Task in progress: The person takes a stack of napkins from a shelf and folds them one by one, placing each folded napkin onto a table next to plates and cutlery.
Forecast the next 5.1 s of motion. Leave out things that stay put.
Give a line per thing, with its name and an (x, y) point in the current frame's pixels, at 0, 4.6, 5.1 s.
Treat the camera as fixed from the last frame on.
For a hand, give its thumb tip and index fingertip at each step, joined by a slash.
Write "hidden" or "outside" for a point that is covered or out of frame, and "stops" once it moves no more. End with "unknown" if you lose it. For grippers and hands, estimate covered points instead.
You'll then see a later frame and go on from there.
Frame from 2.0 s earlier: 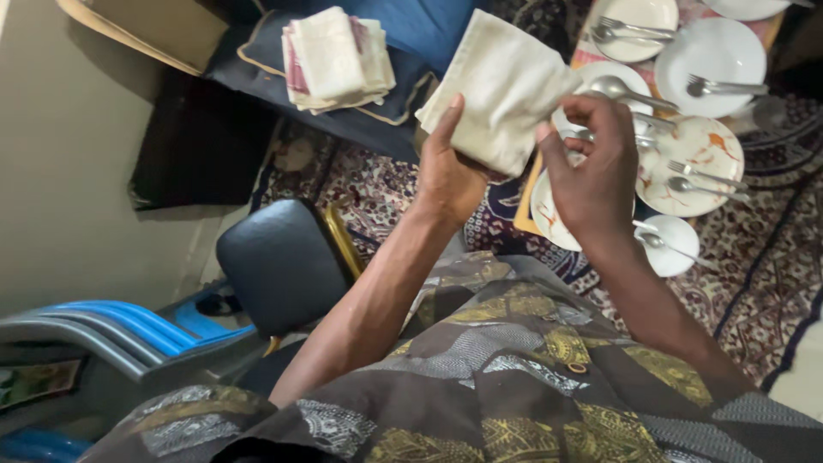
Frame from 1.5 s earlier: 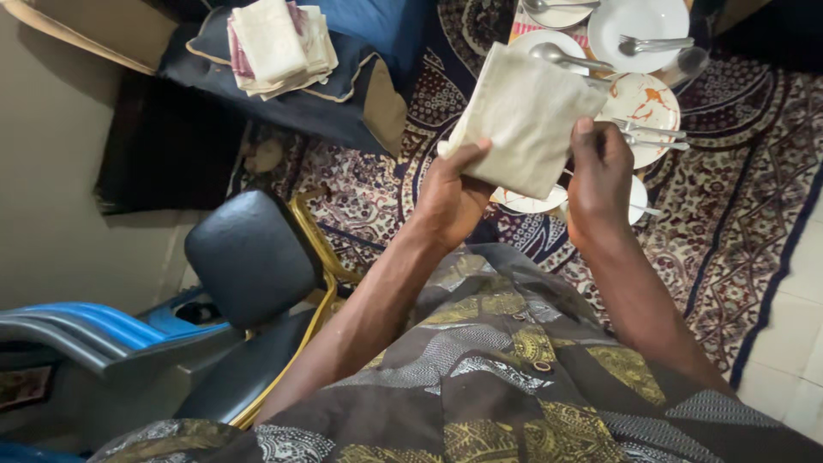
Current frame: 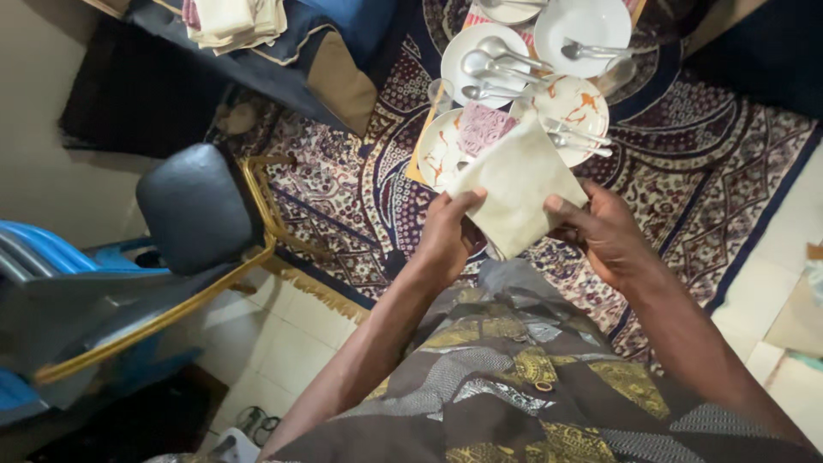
left hand: (478, 195)/(487, 180) (571, 149)/(574, 138) unknown

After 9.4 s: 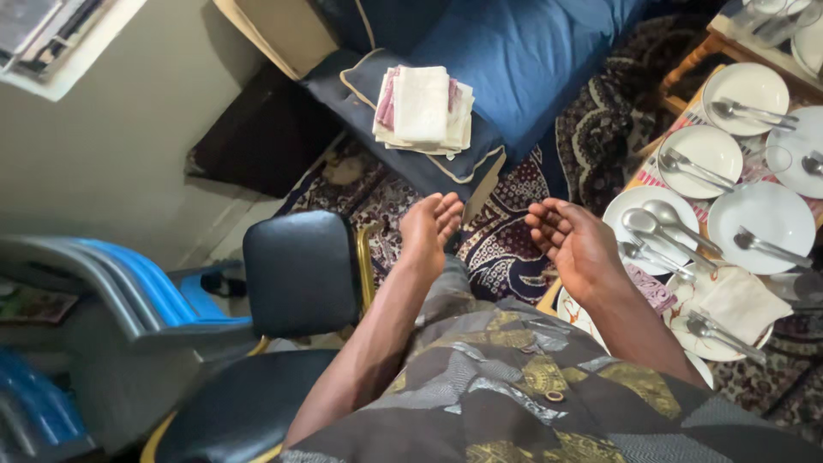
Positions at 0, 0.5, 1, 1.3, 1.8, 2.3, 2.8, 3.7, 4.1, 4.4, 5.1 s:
white embroidered cloth napkin: (420, 104) (419, 98) (421, 101) (423, 104) (422, 105) (447, 72) (494, 71) (540, 100) (539, 93) (542, 83) (526, 96)
left hand: (435, 197)/(442, 193) (421, 129)/(407, 139) (410, 123)/(405, 135) (409, 129)/(405, 139) (408, 114)/(407, 116) (403, 66)/(431, 55) (447, 50)/(476, 52) (487, 67)/(519, 84) (486, 52)/(514, 71) (486, 40)/(525, 46) (495, 73)/(527, 65)
right hand: (561, 201)/(548, 202) (536, 139)/(525, 140) (537, 118)/(529, 119) (539, 124)/(530, 125) (535, 121)/(526, 122) (524, 89)/(483, 115) (515, 69)/(514, 60) (648, 67)/(577, 47) (651, 55)/(574, 45) (630, 35)/(562, 35) (606, 54)/(593, 54)

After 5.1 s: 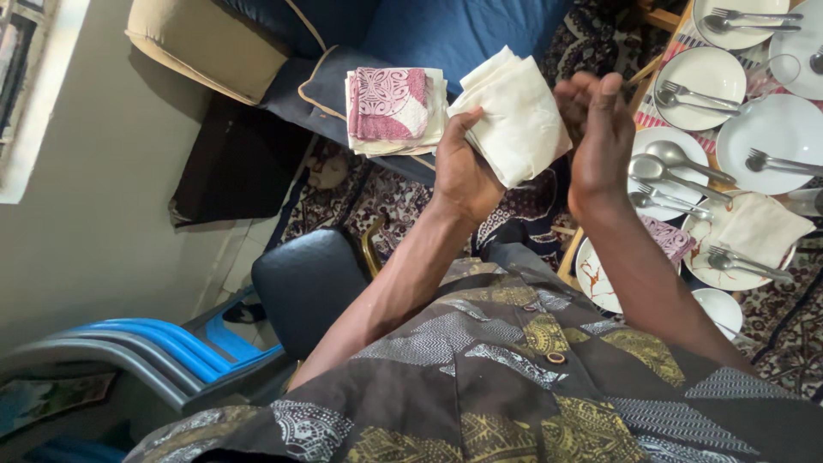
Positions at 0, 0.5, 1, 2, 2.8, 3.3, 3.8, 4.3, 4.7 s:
white embroidered cloth napkin: (511, 116) (532, 121) (530, 147) (497, 126) (535, 141) (597, 215) (590, 284) (585, 369) (674, 450)
left hand: (474, 112)/(506, 89) (483, 101)/(504, 90) (509, 84)/(498, 125) (426, 94)/(508, 91) (461, 89)/(561, 88) (538, 137)/(622, 177) (554, 272)/(569, 261) (549, 346)/(565, 337) (626, 413)/(635, 408)
right hand: (599, 89)/(579, 68) (584, 101)/(574, 119) (572, 82)/(572, 119) (485, 147)/(503, 131) (530, 181)/(542, 163) (599, 211)/(618, 173) (599, 280)/(615, 261) (611, 395)/(607, 363) outside/(712, 454)

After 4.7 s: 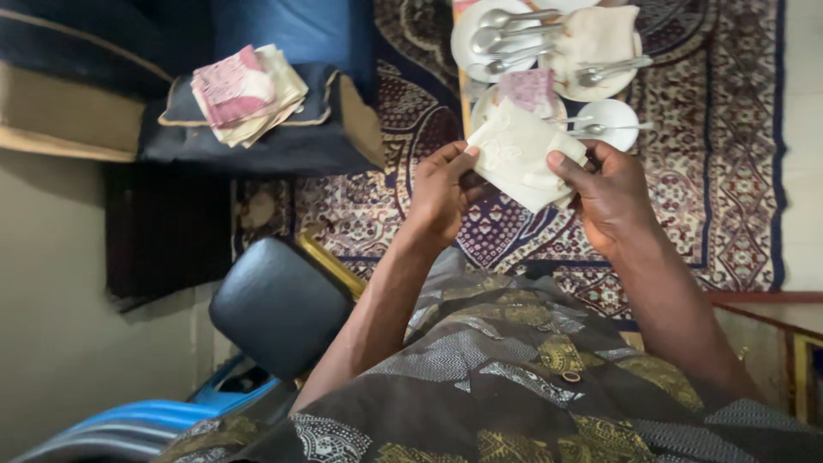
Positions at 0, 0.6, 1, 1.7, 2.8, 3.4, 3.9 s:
white embroidered cloth napkin: (525, 154) outside outside outside outside outside outside
left hand: (472, 150)/(485, 148) (746, 193)/(736, 178) (817, 130)/(811, 125) outside outside outside outside
right hand: (555, 158)/(555, 139) outside/(817, 191) outside outside outside outside outside

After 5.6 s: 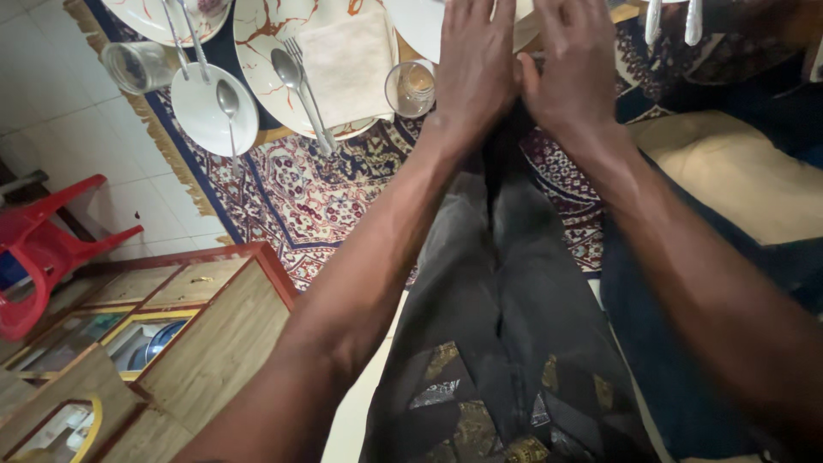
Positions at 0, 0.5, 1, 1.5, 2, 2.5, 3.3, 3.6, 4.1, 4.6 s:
white embroidered cloth napkin: (523, 23) (512, 23) (516, 21) outside stops
left hand: (513, 51)/outside (499, 50)/outside (514, 62)/outside (501, 102)/(509, 24) (484, 131)/(481, 51) (456, 265)/(453, 205) (459, 407)/(464, 324) (464, 444)/(450, 351) outside outside
right hand: (526, 56)/outside (512, 61)/outside (529, 9)/(535, 7) (504, 71)/outside (497, 124)/(495, 29) (538, 239)/(568, 176) (680, 398)/(647, 324) outside/(686, 382) outside outside

